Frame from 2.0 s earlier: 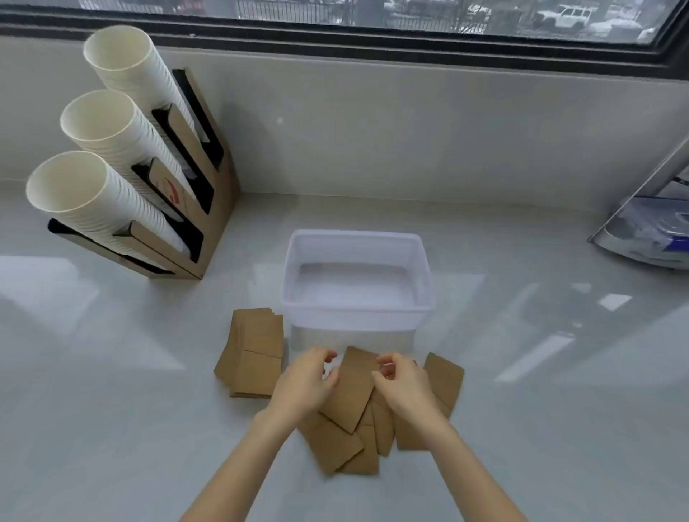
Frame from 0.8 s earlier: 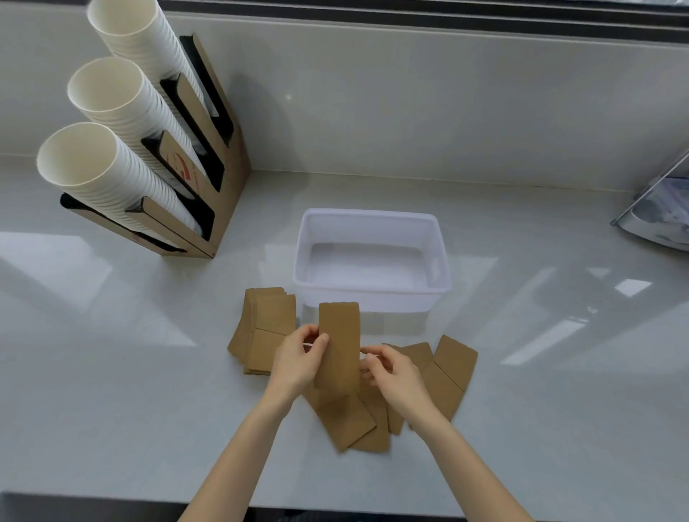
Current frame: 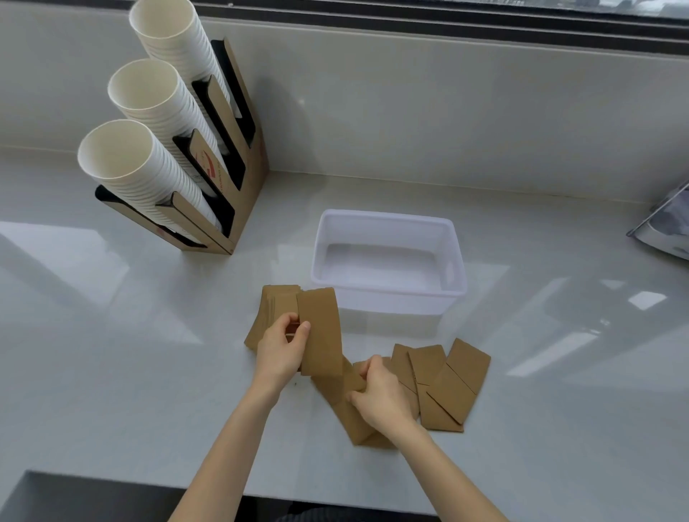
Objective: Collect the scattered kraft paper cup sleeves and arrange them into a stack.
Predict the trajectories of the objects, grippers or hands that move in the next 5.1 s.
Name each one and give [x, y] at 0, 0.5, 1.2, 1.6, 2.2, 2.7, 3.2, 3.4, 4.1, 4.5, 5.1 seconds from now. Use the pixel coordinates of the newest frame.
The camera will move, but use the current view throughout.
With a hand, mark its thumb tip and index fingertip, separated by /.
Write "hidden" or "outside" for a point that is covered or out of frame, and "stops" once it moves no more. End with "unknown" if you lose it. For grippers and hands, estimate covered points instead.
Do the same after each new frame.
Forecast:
kraft paper cup sleeve: [346, 403] [393, 352] [355, 363] [346, 359] [342, 359] [349, 366] hidden hidden hidden hidden hidden
kraft paper cup sleeve: [374, 409] [374, 409] [374, 409] [381, 402] [386, 384] [387, 363] [384, 375] [390, 374] [398, 375] [400, 378] [381, 381]
kraft paper cup sleeve: [460, 380] [460, 380] [460, 380] [460, 380] [460, 380] [460, 380] [460, 380] [460, 380] [470, 374] [468, 369] [410, 357]
left hand: [306, 317]/[307, 317] [314, 322]/[317, 321] [347, 349]/[350, 343] [337, 345]/[338, 337] [332, 347]/[335, 337] [347, 352]/[350, 343] [368, 355]/[372, 344] [370, 353]/[374, 344] [375, 356]/[378, 346] [376, 357]/[379, 347] [361, 357]/[371, 354]
right hand: [352, 386]/[359, 372] [408, 345]/[400, 333] [369, 353]/[372, 349] [372, 387]/[402, 365] [391, 369]/[396, 358] [397, 347]/[397, 341] [387, 356]/[392, 351] [427, 351]/[429, 349] [441, 379]/[497, 371] [460, 370]/[488, 361] [417, 353]/[412, 346]

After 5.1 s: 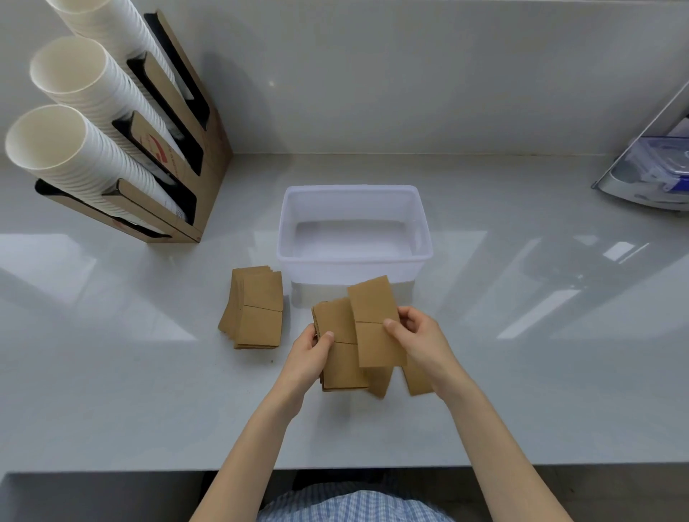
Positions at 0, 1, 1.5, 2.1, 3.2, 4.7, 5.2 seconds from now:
kraft paper cup sleeve: [377, 322] [333, 342] [331, 346] [330, 346] hidden hidden hidden
kraft paper cup sleeve: [417, 375] [417, 375] [410, 354] [392, 329] [307, 342] hidden hidden
kraft paper cup sleeve: [380, 378] [380, 378] [380, 378] [380, 378] [360, 355] [327, 340] [312, 334]
left hand: [330, 327]/[340, 324] [328, 332]/[330, 324] [326, 333]/[327, 324] [323, 334]/[324, 326] [315, 329]/[313, 320] [310, 321]/[314, 313] [322, 321]/[322, 312]
right hand: [384, 318]/[380, 312] [393, 339]/[409, 323] [402, 356]/[434, 329] [410, 314]/[402, 304] [359, 336]/[379, 315] [338, 317]/[350, 296] [327, 312]/[343, 303]

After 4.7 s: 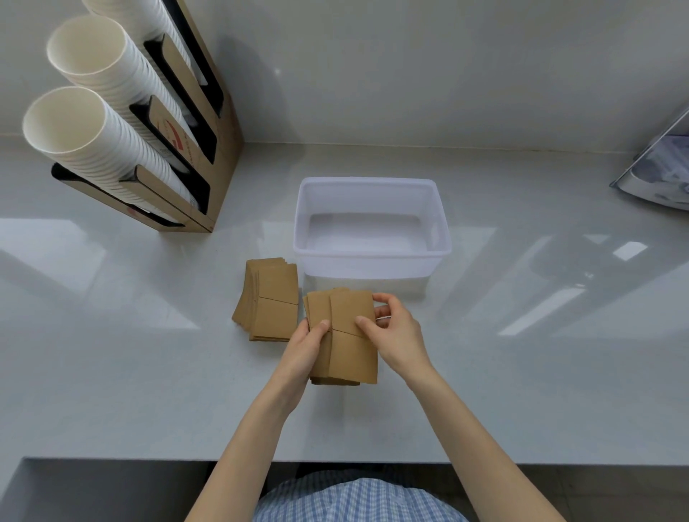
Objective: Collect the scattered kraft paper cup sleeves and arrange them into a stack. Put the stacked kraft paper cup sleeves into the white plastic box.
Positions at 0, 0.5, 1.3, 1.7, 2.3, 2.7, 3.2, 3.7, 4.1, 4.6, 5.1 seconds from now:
kraft paper cup sleeve: [354, 336] [341, 331] [299, 294] [286, 299] hidden hidden hidden hidden hidden hidden hidden
stack of kraft paper cup sleeves: [269, 299] [269, 299] [269, 299] [267, 305] [287, 310] [282, 308] [280, 306] [283, 307] [284, 313] [285, 319] [341, 301]
left hand: [328, 315]/[332, 307] [342, 315]/[340, 306] [286, 274]/[289, 267] [244, 282]/[241, 274] [265, 285]/[240, 279] [262, 283]/[235, 281] [256, 283]/[257, 300] [263, 287]/[259, 293] [277, 302]/[255, 289] [286, 324]/[254, 297] [335, 327]/[324, 274]
right hand: [357, 312]/[369, 291] [346, 307]/[360, 298] [302, 279]/[311, 269] [288, 286]/[299, 279] [278, 287]/[292, 279] [275, 285]/[299, 271] [266, 279]/[275, 278] [269, 280]/[281, 272] [272, 292]/[287, 275] [278, 317]/[307, 279] [343, 329]/[372, 247]

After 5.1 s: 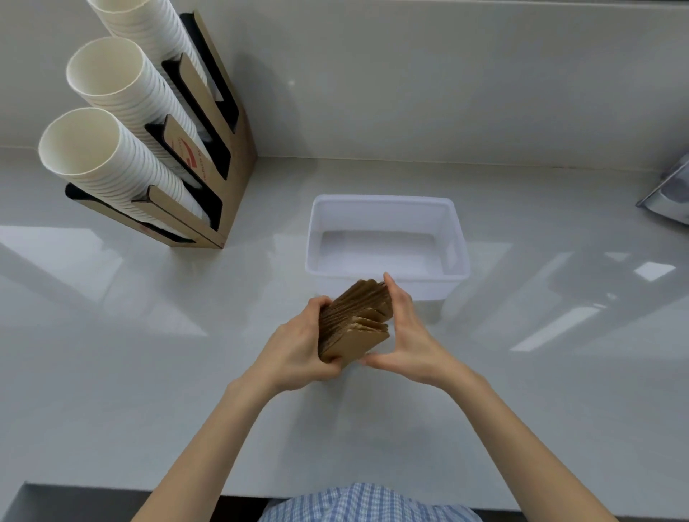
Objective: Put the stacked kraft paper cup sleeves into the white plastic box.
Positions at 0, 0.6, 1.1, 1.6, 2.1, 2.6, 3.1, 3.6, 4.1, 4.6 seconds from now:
stack of kraft paper cup sleeves: [353, 322] [372, 342] [356, 346] [360, 340] [361, 342] [365, 341] stops
left hand: [347, 356]/[337, 298] [365, 371]/[362, 314] [357, 379]/[319, 302] [367, 366]/[316, 292] [366, 366]/[326, 296] [362, 367]/[338, 302] [351, 316]/[343, 302] [332, 308]/[333, 291] [372, 358]/[341, 303] [362, 367]/[345, 308]
right hand: [356, 357]/[387, 271] [368, 372]/[395, 305] [357, 374]/[391, 306] [358, 349]/[387, 311] [384, 319]/[384, 316] [390, 311]/[390, 314] [394, 309]/[390, 310] [398, 311]/[388, 300] [399, 309]/[386, 305] [396, 308]/[384, 314]

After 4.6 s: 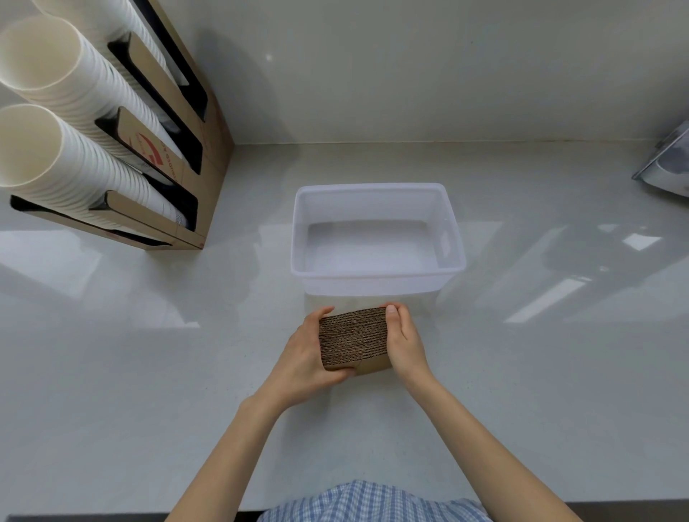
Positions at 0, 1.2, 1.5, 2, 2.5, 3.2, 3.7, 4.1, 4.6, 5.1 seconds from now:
stack of kraft paper cup sleeves: [356, 339] [363, 327] [365, 327] [376, 308] [394, 255] [388, 214] [352, 237] [332, 241] [318, 242] [320, 245]
left hand: [357, 372]/[336, 308] [361, 354]/[340, 317] [361, 346]/[345, 319] [364, 325]/[353, 299] [338, 256]/[348, 249] [294, 232]/[288, 219] stops
right hand: [389, 305]/[377, 312] [362, 346]/[356, 318] [359, 333]/[355, 309] [372, 309]/[361, 286] [391, 246]/[379, 235] [383, 200]/[379, 197] [346, 225]/[350, 224] [324, 229]/[330, 228] [302, 221]/[320, 228] [320, 230]/[326, 233]

